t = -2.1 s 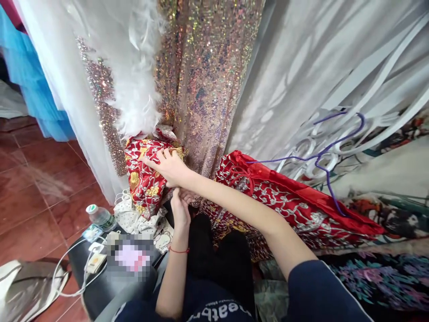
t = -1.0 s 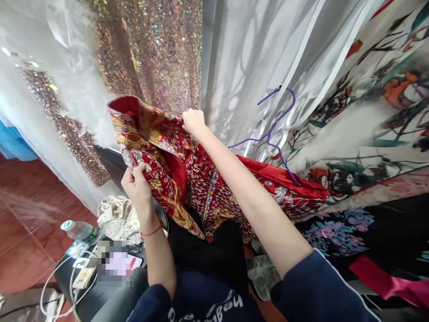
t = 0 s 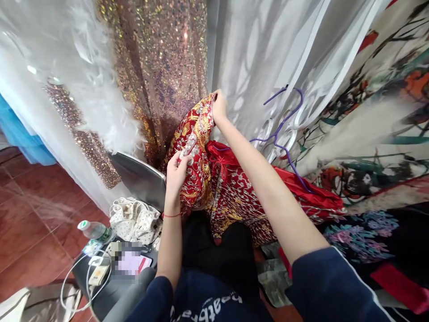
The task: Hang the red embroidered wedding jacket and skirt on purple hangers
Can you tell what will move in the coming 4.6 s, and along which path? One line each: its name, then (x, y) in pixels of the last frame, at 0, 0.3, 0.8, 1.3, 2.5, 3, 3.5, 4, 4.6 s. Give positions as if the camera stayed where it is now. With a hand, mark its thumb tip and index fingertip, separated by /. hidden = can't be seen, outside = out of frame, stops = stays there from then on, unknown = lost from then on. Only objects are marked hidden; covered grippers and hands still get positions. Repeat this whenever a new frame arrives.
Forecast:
red and gold embroidered jacket: (193, 161) (196, 178) (203, 203) hidden (222, 163) (218, 159) (220, 159) (228, 160) (250, 160)
left hand: (191, 157)/(189, 162) (172, 157)/(170, 169) (225, 152)/(222, 151) unknown
right hand: (216, 97)/(211, 95) (231, 116)/(225, 114) (227, 146)/(222, 145) (288, 159)/(280, 160) (305, 170)/(299, 172) (300, 170)/(294, 171) (300, 174)/(294, 176) (314, 170)/(305, 171) (343, 191)/(335, 191)

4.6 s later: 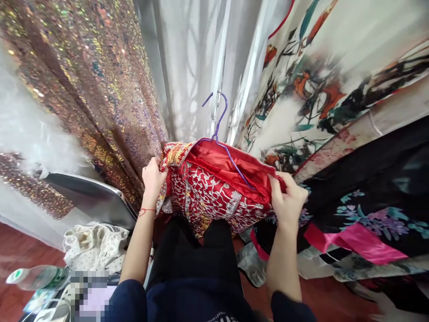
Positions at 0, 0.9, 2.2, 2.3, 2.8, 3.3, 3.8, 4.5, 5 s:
red and gold embroidered jacket: (204, 161) (197, 174) (204, 169) (206, 169) (204, 171) (210, 179) (212, 182) (225, 185) (215, 184)
left hand: (165, 168)/(162, 162) (168, 152)/(169, 150) (253, 171)/(253, 171) (250, 164)/(250, 166) (249, 195)/(241, 174) (237, 192)/(238, 189) (221, 197)/(222, 196) (231, 172)/(228, 167) (217, 197)/(218, 199)
right hand: (271, 176)/(268, 177) (279, 181)/(278, 182) (284, 180)/(279, 179) (292, 178)/(286, 176) (247, 197)/(243, 187) (254, 170)/(253, 160) (260, 176)/(259, 178) (274, 170)/(278, 181) (261, 189)/(258, 186)

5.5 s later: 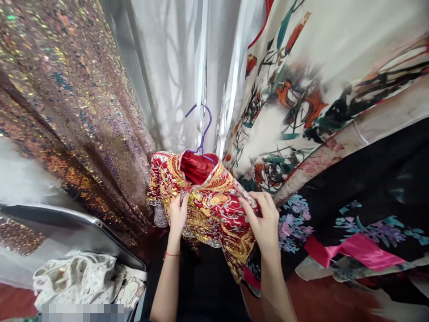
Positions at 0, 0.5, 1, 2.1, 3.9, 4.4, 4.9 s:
red and gold embroidered jacket: (202, 199) (200, 197) (202, 199) (202, 198) (207, 186) stops
left hand: (189, 193)/(189, 199) (172, 176)/(163, 164) (180, 182)/(190, 170) (194, 167)/(193, 156) (193, 245)/(193, 242) (198, 246)/(198, 249) (198, 244)/(198, 248)
right hand: (244, 197)/(247, 194) (233, 182)/(241, 174) (216, 189)/(212, 185) (211, 177)/(206, 170) (202, 239)/(199, 237) (201, 245)/(202, 247) (201, 246)/(201, 245)

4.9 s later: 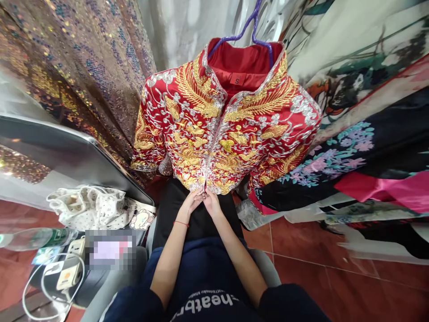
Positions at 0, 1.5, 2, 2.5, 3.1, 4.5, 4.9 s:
left hand: (203, 187)/(203, 191) (204, 187)/(199, 183) (202, 189)/(200, 183) (202, 191)/(200, 184) (201, 190)/(197, 182) (212, 165)/(210, 166) (211, 169)/(210, 173)
right hand: (206, 189)/(206, 188) (204, 187)/(204, 191) (201, 190)/(202, 194) (201, 192)/(203, 196) (202, 186)/(202, 191) (214, 162)/(210, 166) (213, 163)/(213, 164)

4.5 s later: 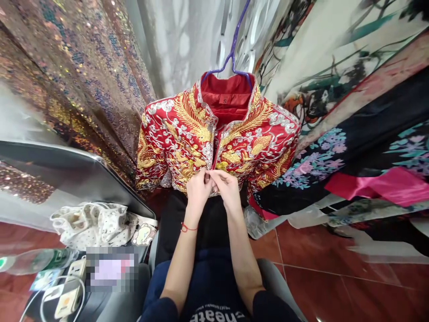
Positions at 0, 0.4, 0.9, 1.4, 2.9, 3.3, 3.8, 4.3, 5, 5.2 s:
left hand: (210, 175)/(209, 176) (209, 178)/(209, 182) (207, 180)/(207, 181) (211, 178)/(210, 178) (207, 110)/(204, 110) (171, 101)/(170, 99) (166, 103)/(157, 116) (163, 113)/(157, 126) stops
right hand: (211, 172)/(208, 175) (210, 172)/(210, 173) (207, 172)/(207, 175) (213, 158)/(213, 164) (213, 127)/(217, 144) (265, 110)/(264, 112) (261, 100)/(264, 120) (267, 99)/(271, 118) (259, 138)/(259, 132) (224, 142)/(218, 140)

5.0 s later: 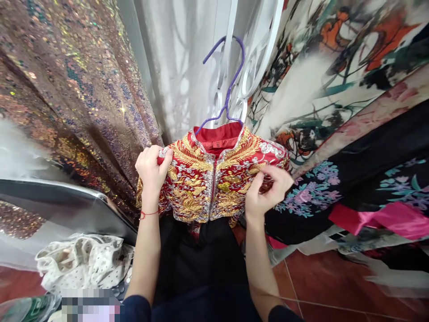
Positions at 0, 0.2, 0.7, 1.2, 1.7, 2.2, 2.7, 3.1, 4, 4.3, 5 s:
left hand: (170, 149)/(163, 160) (171, 150)/(164, 161) (172, 153)/(166, 162) (173, 153)/(167, 162) (177, 178)/(169, 167) (211, 203)/(203, 211) (205, 209)/(202, 218) (203, 213)/(196, 223) (195, 214)/(188, 227) (192, 211)/(190, 221) (169, 210)/(171, 218)
right hand: (260, 174)/(259, 168) (226, 176)/(221, 173) (223, 177)/(218, 168) (222, 162)/(215, 172) (217, 190)/(215, 199) (211, 207)/(212, 214) (210, 212)/(211, 219) (207, 214)/(210, 222) (207, 220)/(210, 225) (205, 223)/(209, 228) (206, 226)/(210, 223)

